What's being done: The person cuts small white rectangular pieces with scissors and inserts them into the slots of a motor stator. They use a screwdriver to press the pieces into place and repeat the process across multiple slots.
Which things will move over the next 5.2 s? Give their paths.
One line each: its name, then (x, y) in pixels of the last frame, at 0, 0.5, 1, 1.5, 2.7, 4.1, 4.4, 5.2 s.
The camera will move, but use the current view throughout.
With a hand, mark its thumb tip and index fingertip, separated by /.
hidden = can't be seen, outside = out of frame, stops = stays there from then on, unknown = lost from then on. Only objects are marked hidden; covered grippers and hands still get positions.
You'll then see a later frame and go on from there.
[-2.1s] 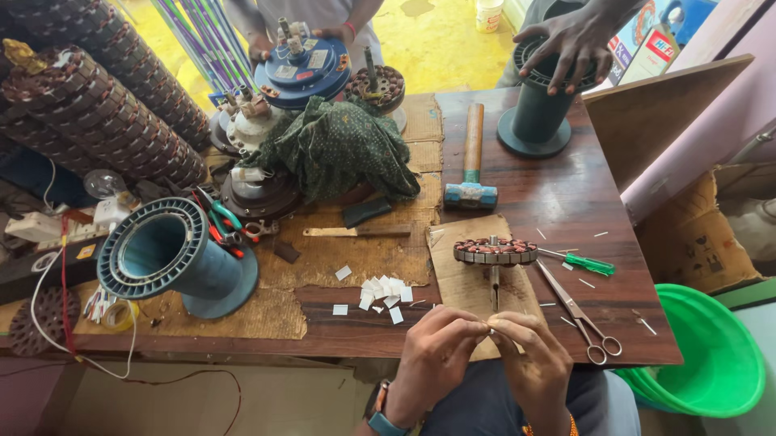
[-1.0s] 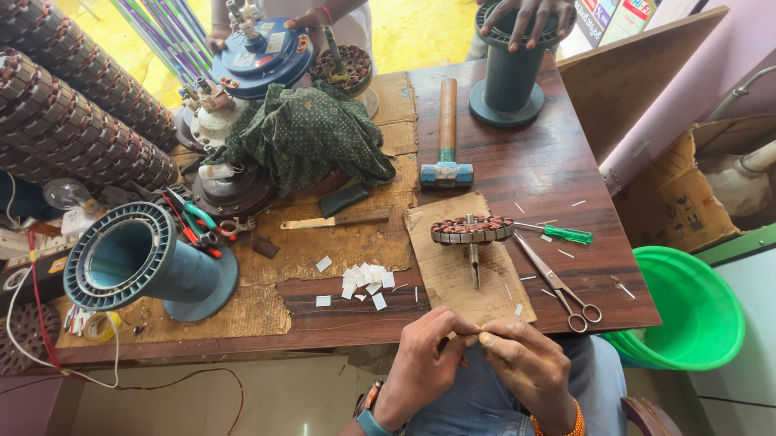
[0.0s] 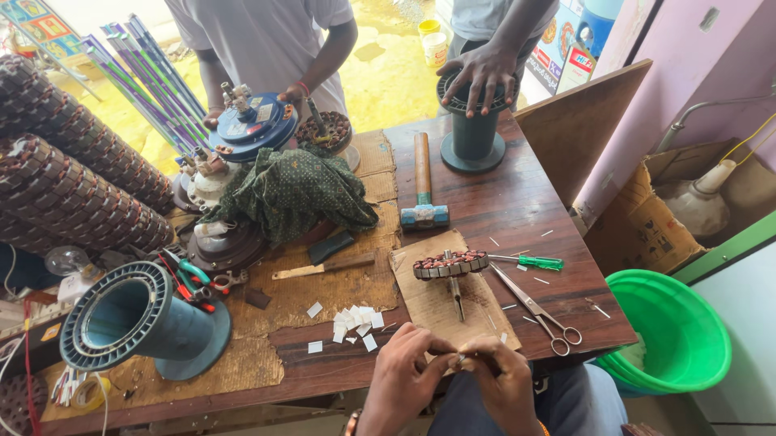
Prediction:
motor stator with copper windings: (450, 265) (450, 265) (450, 265) (450, 265) (464, 309) (474, 307) stops
small white insulation piece: (462, 357) (452, 372) (459, 391) (474, 417) (494, 311) (500, 278) (490, 280) (480, 276)
left hand: (451, 358)/(446, 350) (448, 371)/(442, 360) (455, 404)/(454, 385) (470, 418)/(474, 409) (480, 304)/(482, 248) (487, 286)/(492, 254) (484, 286)/(489, 256) (475, 282)/(474, 264)
right hand: (464, 358)/(465, 350) (458, 369)/(455, 365) (464, 387)/(463, 385) (481, 416)/(477, 419) (499, 307)/(507, 307) (504, 279)/(511, 273) (499, 286)/(497, 277) (490, 281)/(488, 271)

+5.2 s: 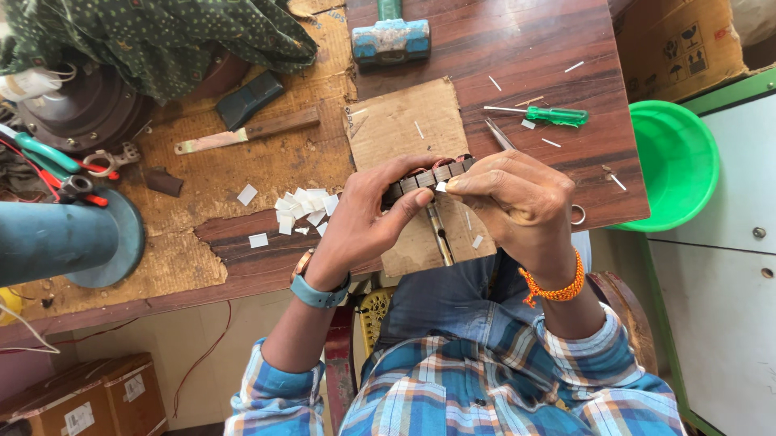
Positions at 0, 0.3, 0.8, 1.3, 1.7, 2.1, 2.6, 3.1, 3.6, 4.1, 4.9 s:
motor stator with copper windings: (427, 177) (432, 180) (435, 202) (438, 244) (435, 231) (436, 215) (451, 223) (429, 192) (433, 184) (430, 200) (407, 187)
small white insulation piece: (441, 187) (445, 189) (442, 213) (449, 266) (447, 256) hidden hidden hidden hidden hidden hidden
small white insulation piece: (258, 240) (258, 240) (258, 240) (258, 240) (258, 240) (258, 240) (258, 240) (258, 240) (258, 240) (258, 240) (305, 270)
left hand: (432, 194)/(434, 160) (439, 199)/(441, 161) (439, 220)/(447, 180) (447, 271)/(430, 231) (451, 254)/(418, 228) (454, 250)/(417, 228) (437, 245)/(436, 208) (425, 219)/(441, 186) (436, 210)/(460, 174) (434, 251)/(433, 205) (294, 299)/(286, 295)
right hand: (455, 190)/(454, 181) (462, 193)/(454, 186) (464, 225)/(450, 211) (456, 269)/(458, 229) (454, 257)/(455, 222) (451, 249)/(453, 217) (459, 245)/(479, 195) (449, 242)/(457, 214) (470, 221)/(457, 206) (477, 233)/(458, 227) (591, 238)/(576, 233)

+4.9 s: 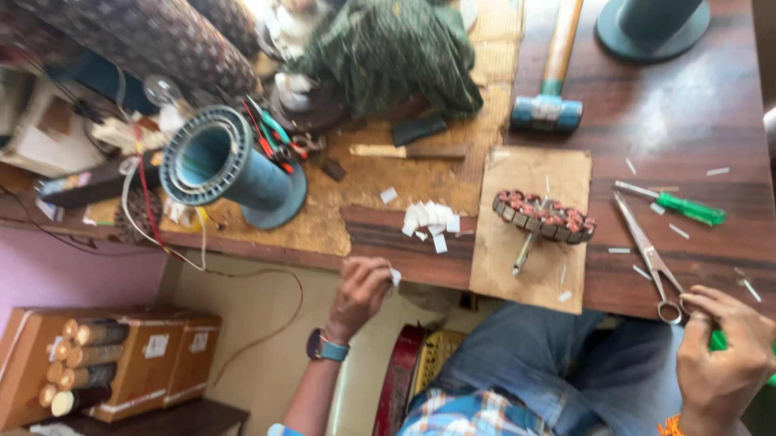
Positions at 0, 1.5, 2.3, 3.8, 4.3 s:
steel scissors: (651, 258) (644, 249) (642, 303) (556, 327) (531, 351)
small white insulation piece: (394, 277) hidden (463, 287) (534, 301) (519, 296)
left hand: (392, 281)/(390, 272) (407, 258)/(413, 252) (455, 287)/(456, 283) (516, 298)/(524, 291) (514, 287)/(519, 278)
right hand: (708, 322)/(691, 312) (645, 303)/(674, 291) (647, 349)/(681, 298) (521, 369)/(517, 328) (516, 428)/(501, 357)

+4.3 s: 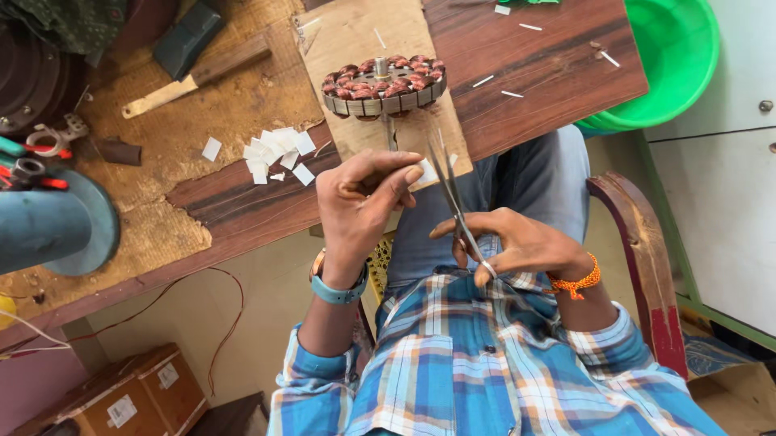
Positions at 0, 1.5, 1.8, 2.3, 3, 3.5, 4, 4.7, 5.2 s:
steel scissors: (458, 216) (448, 217) (451, 214) (465, 211) (558, 169) (568, 172) (561, 181) (486, 173) (446, 219)
small white insulation piece: (426, 172) (416, 188) (426, 192) (437, 191) hidden hidden hidden (427, 181) (417, 179)
left hand: (415, 171)/(416, 159) (405, 177)/(405, 175) (416, 179)/(417, 181) (427, 179)/(429, 182) (460, 226)/(488, 187) (490, 218)/(508, 186) (486, 207)/(489, 195) (420, 180)/(420, 163) (408, 171)/(409, 163)
right hand: (474, 291)/(436, 236) (473, 286)/(440, 237) (476, 287)/(439, 232) (482, 275)/(458, 231) (489, 208)/(493, 173) (510, 206)/(515, 186) (495, 198)/(508, 185) (467, 242)/(449, 206) (468, 291)/(435, 253)

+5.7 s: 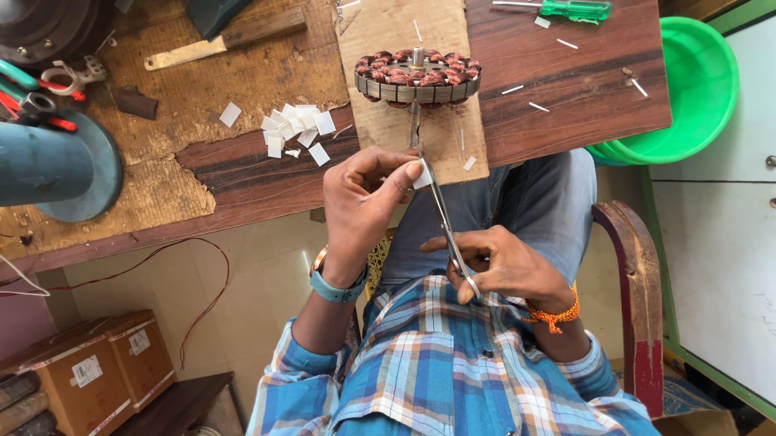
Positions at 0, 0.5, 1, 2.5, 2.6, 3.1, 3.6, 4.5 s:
steel scissors: (445, 222) (440, 224) (447, 230) (460, 244) (458, 243) (457, 244) (463, 238) (562, 99)
small white insulation piece: (422, 176) (416, 177) (420, 183) (444, 197) (441, 194) (441, 194) (444, 192) (431, 204)
left hand: (414, 167)/(414, 162) (409, 168)/(409, 165) (415, 172)/(414, 171) (433, 197)/(436, 191) (431, 193)/(434, 189) (429, 191)/(434, 189) (434, 191)/(439, 187) (425, 209)/(426, 202)
right hand: (456, 301)/(428, 249) (451, 299)/(427, 250) (464, 296)/(438, 260) (461, 313)/(443, 270) (461, 313)/(446, 273) (460, 315)/(441, 269) (463, 306)/(443, 262) (555, 150)/(568, 106)

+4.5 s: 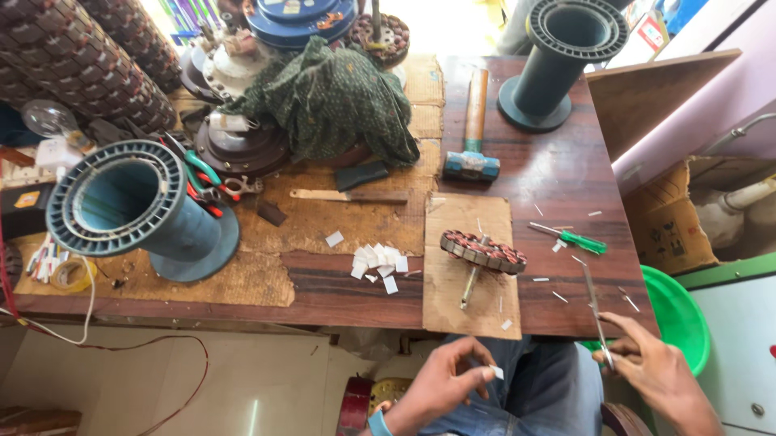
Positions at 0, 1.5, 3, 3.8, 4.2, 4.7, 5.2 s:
steel scissors: (597, 315) (569, 286) stops
small white insulation piece: (497, 372) (508, 380) (537, 372) (534, 393) (535, 402) hidden hidden
left hand: (493, 375)/(491, 369) (501, 377)/(504, 373) (530, 376)/(535, 371) (531, 393)/(527, 390) (533, 401)/(522, 402) (536, 400)/(536, 397) (526, 398)/(526, 386)
right hand: (597, 356)/(605, 322) (512, 389)/(522, 381) (540, 377)/(549, 365) (534, 401)/(548, 395) (539, 409)/(544, 395) (526, 387)/(522, 382) (516, 392)/(511, 381)

